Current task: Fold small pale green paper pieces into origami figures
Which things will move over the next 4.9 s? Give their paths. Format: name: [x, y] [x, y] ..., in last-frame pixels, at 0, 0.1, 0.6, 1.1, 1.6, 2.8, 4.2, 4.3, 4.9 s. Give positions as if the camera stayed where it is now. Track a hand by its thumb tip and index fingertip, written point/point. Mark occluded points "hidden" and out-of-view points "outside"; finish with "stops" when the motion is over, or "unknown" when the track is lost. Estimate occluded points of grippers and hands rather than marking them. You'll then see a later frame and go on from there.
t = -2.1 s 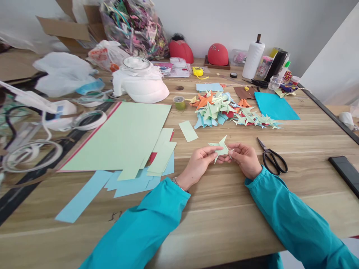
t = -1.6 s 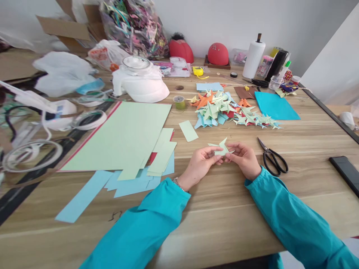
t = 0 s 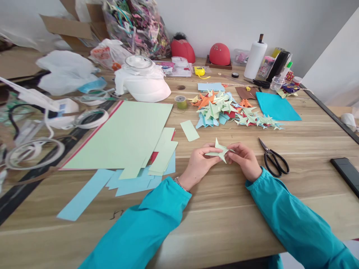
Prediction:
pale green origami star: [220, 152] [221, 152] [220, 151] [219, 151] [218, 150] [220, 154] [228, 164] [228, 164] [227, 157]
left hand: [226, 157]/[224, 152] [226, 157]/[225, 153] [226, 157]/[224, 156] [224, 154]/[220, 154] [222, 152]/[218, 142] [224, 156]/[220, 151] [230, 162]/[227, 147] [230, 162]/[226, 147] [227, 159]/[225, 148]
right hand: [229, 153]/[229, 150] [227, 154]/[228, 151] [224, 156]/[228, 153] [224, 155]/[226, 158] [228, 150]/[227, 157] [222, 161]/[226, 163] [228, 155]/[235, 162] [229, 154]/[236, 161] [221, 162]/[229, 168]

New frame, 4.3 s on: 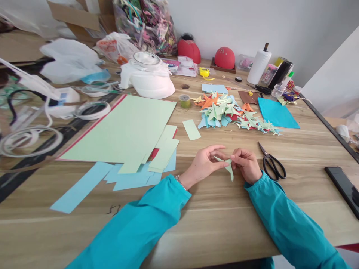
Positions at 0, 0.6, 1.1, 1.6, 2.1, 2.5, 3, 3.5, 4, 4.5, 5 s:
pale green origami star: [228, 166] [228, 158] [228, 158] [226, 158] [224, 157] [221, 155] [221, 155] [222, 156] [221, 158] [223, 153] [224, 154]
left hand: [230, 164]/[227, 149] [228, 160]/[225, 150] [227, 157]/[223, 150] [219, 146]/[221, 146] [225, 154]/[223, 152] [226, 156]/[223, 154] [227, 156]/[222, 155] [227, 156]/[222, 158] [223, 148]/[222, 160] [225, 157]/[224, 153] [227, 159]/[225, 155]
right hand: [230, 156]/[236, 163] [222, 163]/[228, 169] [225, 160]/[230, 169] [225, 158]/[229, 167] [220, 166]/[222, 168] [228, 156]/[225, 167] [227, 156]/[226, 167] [225, 159]/[227, 167] [224, 161]/[226, 164] [226, 158]/[227, 157] [226, 158]/[228, 157]

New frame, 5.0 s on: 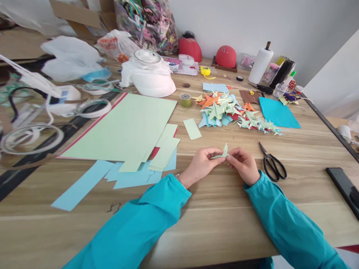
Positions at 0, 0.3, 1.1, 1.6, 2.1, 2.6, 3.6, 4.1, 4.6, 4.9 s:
left hand: [228, 159]/[225, 154] [229, 159]/[228, 157] [227, 160]/[226, 158] [227, 159]/[226, 159] [226, 158]/[227, 155] [228, 157]/[229, 152] [223, 154]/[227, 150] [223, 153]/[225, 150] [220, 150]/[224, 145] [229, 156]/[228, 153]
right hand: [227, 157]/[228, 156] [227, 158]/[230, 157] [226, 160]/[230, 161] [227, 159]/[230, 157] [229, 158]/[233, 159] [232, 156]/[235, 156] [233, 156]/[237, 156] [234, 155]/[238, 155] [233, 156]/[237, 156] [229, 160]/[231, 162]

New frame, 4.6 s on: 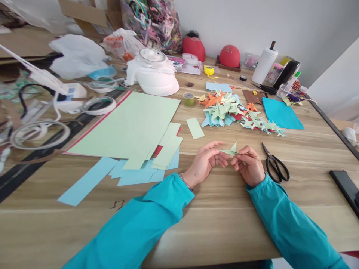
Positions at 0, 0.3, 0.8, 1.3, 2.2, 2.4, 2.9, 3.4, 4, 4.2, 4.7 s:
left hand: [223, 150]/[227, 145] [232, 156]/[231, 153] [232, 161]/[228, 153] [233, 161]/[229, 153] [230, 158]/[226, 145] [229, 159]/[227, 145] [230, 156]/[225, 144] [230, 155]/[225, 146] [228, 153]/[226, 146] [227, 150]/[226, 145] [226, 150]/[222, 144]
right hand: [236, 156]/[239, 157] [232, 160]/[233, 162] [232, 159]/[235, 159] [232, 157]/[235, 157] [230, 156]/[229, 159] [228, 157]/[228, 163] [230, 156]/[229, 164] [228, 157]/[228, 164] [230, 156]/[229, 162] stops

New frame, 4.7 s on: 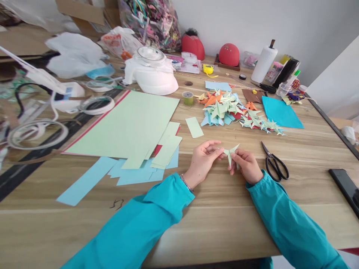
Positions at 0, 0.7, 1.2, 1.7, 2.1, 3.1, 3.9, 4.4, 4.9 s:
left hand: [225, 149]/[222, 143] [220, 144]/[221, 141] [224, 148]/[221, 145] [230, 155]/[227, 150] [228, 153]/[226, 149] [230, 156]/[226, 153] [231, 156]/[228, 152] [231, 156]/[228, 155] [228, 151]/[228, 154]

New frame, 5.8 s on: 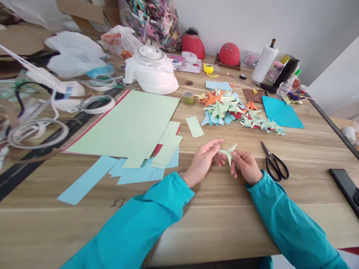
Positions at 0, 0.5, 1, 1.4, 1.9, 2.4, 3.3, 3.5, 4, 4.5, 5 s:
pale green origami star: [228, 152] [228, 152] [226, 153] [228, 151] [230, 155] [229, 158] stops
left hand: [222, 144]/[224, 141] [232, 161]/[232, 159] [228, 156]/[227, 155] [230, 155]/[228, 152] [231, 157]/[229, 154] [231, 159]/[229, 157] [234, 163]/[232, 157] [233, 160]/[231, 157] [233, 162]/[231, 160] [231, 161]/[227, 161] [231, 161]/[224, 163]
right hand: [231, 152]/[231, 164] [232, 152]/[232, 159] [235, 153]/[230, 159] [230, 155]/[229, 158] [229, 157]/[229, 156] [230, 159]/[233, 160] [232, 161]/[229, 160] [231, 161]/[228, 162] [230, 161]/[229, 159] stops

